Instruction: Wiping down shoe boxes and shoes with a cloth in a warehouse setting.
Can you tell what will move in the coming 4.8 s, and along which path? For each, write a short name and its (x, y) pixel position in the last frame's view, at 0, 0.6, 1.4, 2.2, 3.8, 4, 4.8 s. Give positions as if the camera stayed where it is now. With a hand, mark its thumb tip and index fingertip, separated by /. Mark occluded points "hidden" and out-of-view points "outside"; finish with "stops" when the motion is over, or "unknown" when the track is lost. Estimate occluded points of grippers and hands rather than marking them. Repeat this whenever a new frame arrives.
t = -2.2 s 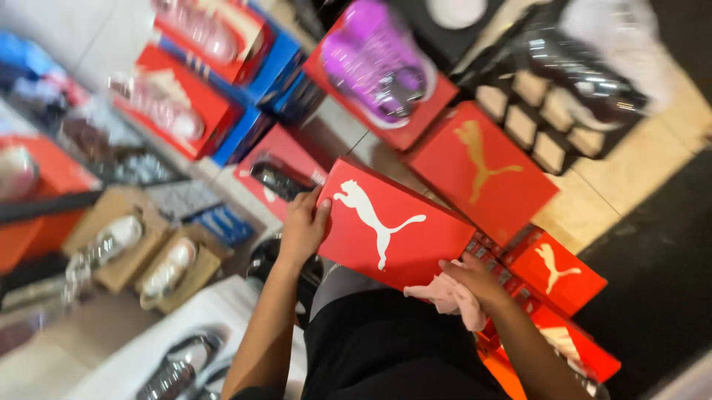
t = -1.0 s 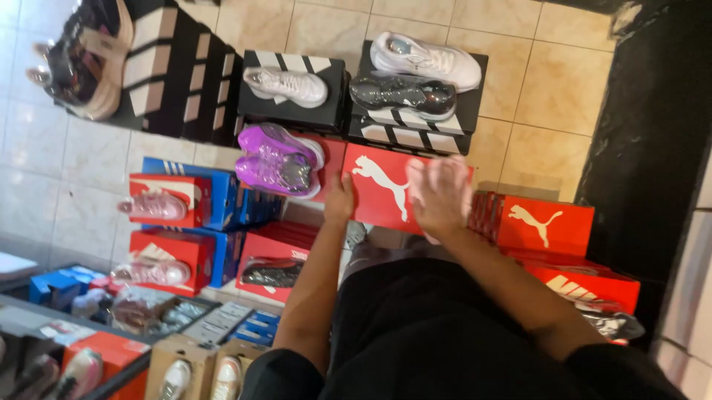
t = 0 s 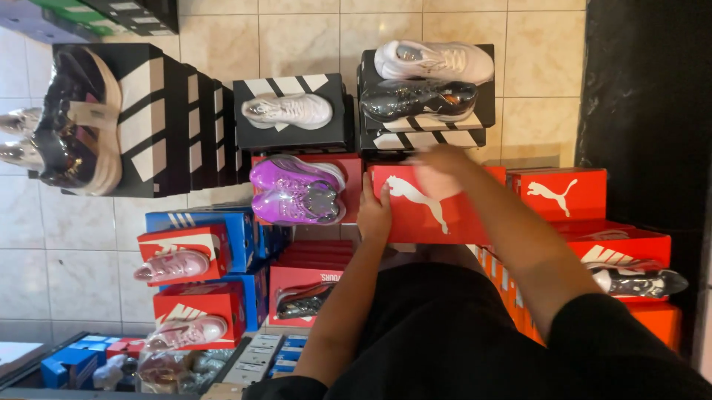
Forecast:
red Puma shoe box with white logo: (434, 204) (444, 209) (457, 203) (447, 203) (445, 201) (449, 205) (443, 199)
pink cloth: (436, 178) (434, 197) (508, 177) (507, 156) (405, 243) (393, 264) (381, 171)
left hand: (385, 185)/(365, 174) (391, 190)/(375, 178) (403, 184)/(390, 170) (400, 181)/(377, 173) (395, 183)/(373, 171) (394, 192)/(374, 177) (377, 170)/(372, 172)
right hand: (407, 158)/(420, 162) (426, 217)/(417, 197) (496, 178)/(496, 155) (491, 148)/(490, 152) (390, 236)/(385, 242) (390, 279)/(385, 272) (459, 214)/(517, 178)

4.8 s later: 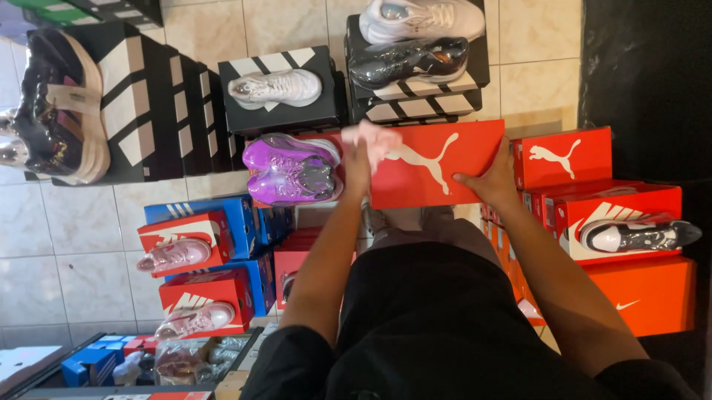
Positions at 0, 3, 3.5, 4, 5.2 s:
red Puma shoe box with white logo: (434, 164) (434, 132) (430, 155) (465, 154) (594, 141)
pink cloth: (372, 142) (386, 135) (348, 178) (376, 185) (540, 180)
left hand: (367, 140)/(363, 145) (366, 146)/(370, 128) (344, 175)/(338, 154) (376, 158)/(393, 154) (532, 177)/(531, 173)
right hand: (450, 176)/(507, 136) (489, 127)/(491, 102) (488, 153)/(505, 132) (505, 147)/(515, 129) (640, 123)/(636, 129)

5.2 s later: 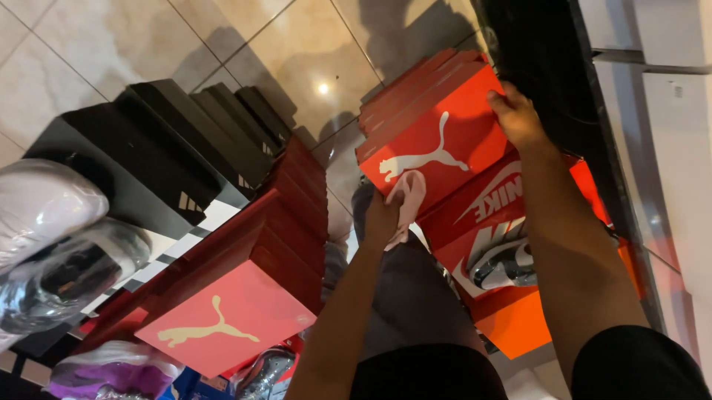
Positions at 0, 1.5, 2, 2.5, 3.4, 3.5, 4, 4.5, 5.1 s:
red Puma shoe box with white logo: (438, 147) (473, 150) (461, 146) (468, 159) (455, 165) stops
pink cloth: (408, 202) (401, 202) (389, 200) (406, 211) (375, 231) (303, 310) (184, 393) (216, 349) (141, 374)
black plastic-wrapped Jordan sneaker: (69, 278) (69, 278) (69, 278) (69, 278) (69, 278) (69, 278) (69, 278) (69, 278) (80, 287)
left hand: (396, 205)/(396, 195) (404, 184)/(414, 185) (397, 174)/(395, 172) (374, 174)/(390, 186) (339, 226)/(344, 205) (298, 290)/(300, 257) outside (204, 398)/(164, 393) (71, 353)/(36, 353)
right hand: (490, 90)/(496, 83) (500, 55)/(498, 67) (492, 57)/(488, 56) (560, 47)/(560, 47) (382, 218)/(372, 186) (283, 369)/(268, 303) outside (229, 373)/(212, 357) (128, 384)/(88, 338)

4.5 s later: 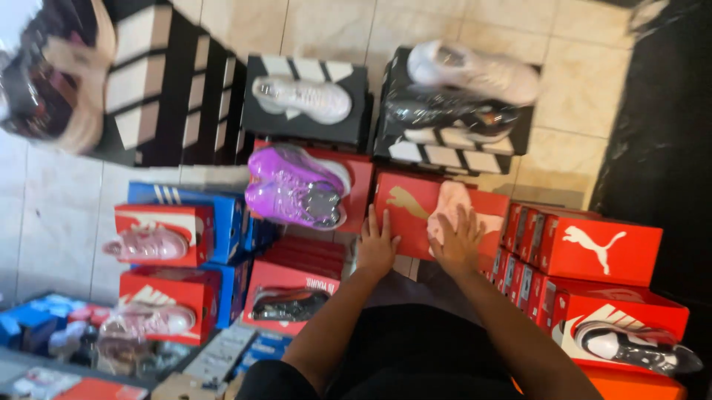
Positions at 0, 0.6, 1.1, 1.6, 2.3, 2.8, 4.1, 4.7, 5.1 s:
pink cloth: (456, 211) (513, 171) (517, 192) (592, 221) (541, 209) (596, 220) outside (601, 311) outside
black plastic-wrapped Jordan sneaker: (451, 113) (449, 120) (457, 143) (479, 186) (544, 193) (575, 173) (591, 143) (484, 135) (504, 237)
left hand: (400, 236)/(387, 209) (402, 139)/(383, 122) (400, 129)/(389, 122) (428, 192)/(419, 152) (464, 223)/(454, 185) (492, 228)/(477, 181) (483, 220)/(517, 214) (476, 211)/(537, 213) (523, 284)/(515, 221)
right hand: (432, 234)/(439, 215) (515, 168)/(532, 136) (523, 189)/(547, 145) (575, 230)/(583, 200) (485, 249)/(482, 216) (535, 274)/(525, 246) outside (556, 394)/(603, 364) outside

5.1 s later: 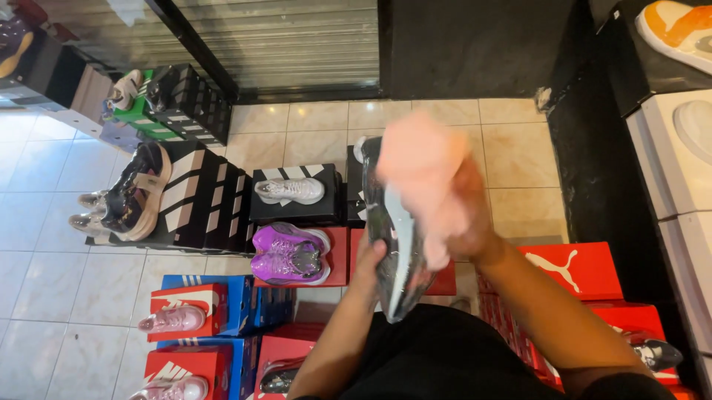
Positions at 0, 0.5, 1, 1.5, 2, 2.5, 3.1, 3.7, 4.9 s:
pink cloth: (425, 178) (474, 222) (469, 246) (461, 128) (464, 236) (562, 200) (574, 280) (585, 308) (456, 275)
black plastic-wrapped Jordan sneaker: (395, 233) (414, 222) (419, 200) (407, 211) (370, 184) (517, 184) outside (655, 221) (569, 245)
left hand: (388, 244)/(389, 218) (424, 260)/(382, 204) (403, 239)/(361, 179) (382, 229)/(390, 194) (390, 220)/(343, 183) (468, 249)/(480, 229) (559, 286)/(545, 220) (566, 289)/(571, 257) (410, 294)/(410, 291)
right hand: (441, 222)/(437, 167) (455, 234)/(451, 206) (468, 234)/(435, 214) (439, 192)/(452, 153) (448, 235)/(459, 204) (591, 177)/(542, 165) (611, 267)/(587, 290) (573, 302)/(583, 303) (452, 289)/(458, 277)

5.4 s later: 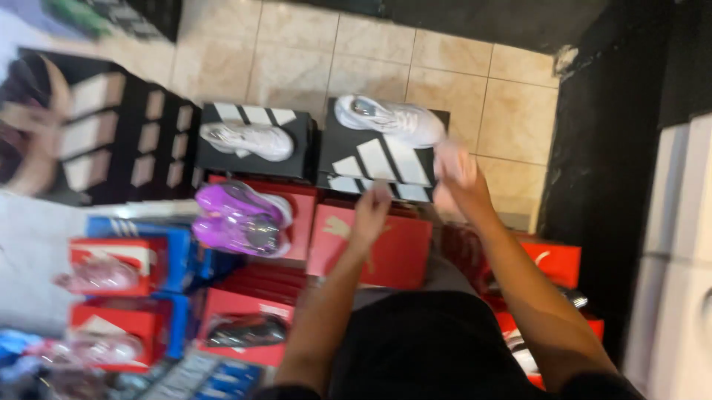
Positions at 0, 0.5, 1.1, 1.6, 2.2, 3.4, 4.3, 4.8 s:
pink cloth: (452, 172) (436, 113) (425, 151) (404, 137) (476, 152) (439, 190) (501, 155) (369, 117)
white plastic-wrapped sneaker: (389, 120) (404, 120) (446, 240) (426, 215) (427, 172) (419, 243) (394, 200) (452, 214)
left hand: (385, 199)/(382, 193) (421, 120)/(398, 126) (437, 242)/(429, 223) (447, 234)/(400, 213) (456, 176)/(403, 176) (496, 272)/(400, 280) (441, 260)/(384, 258) (486, 247)/(424, 254)
right hand: (438, 177)/(459, 164) (432, 133)/(437, 112) (447, 209)/(431, 160) (430, 192)/(405, 152) (527, 186)/(485, 165) (443, 185)/(437, 173) (521, 219)/(491, 144) (408, 207)/(371, 177)

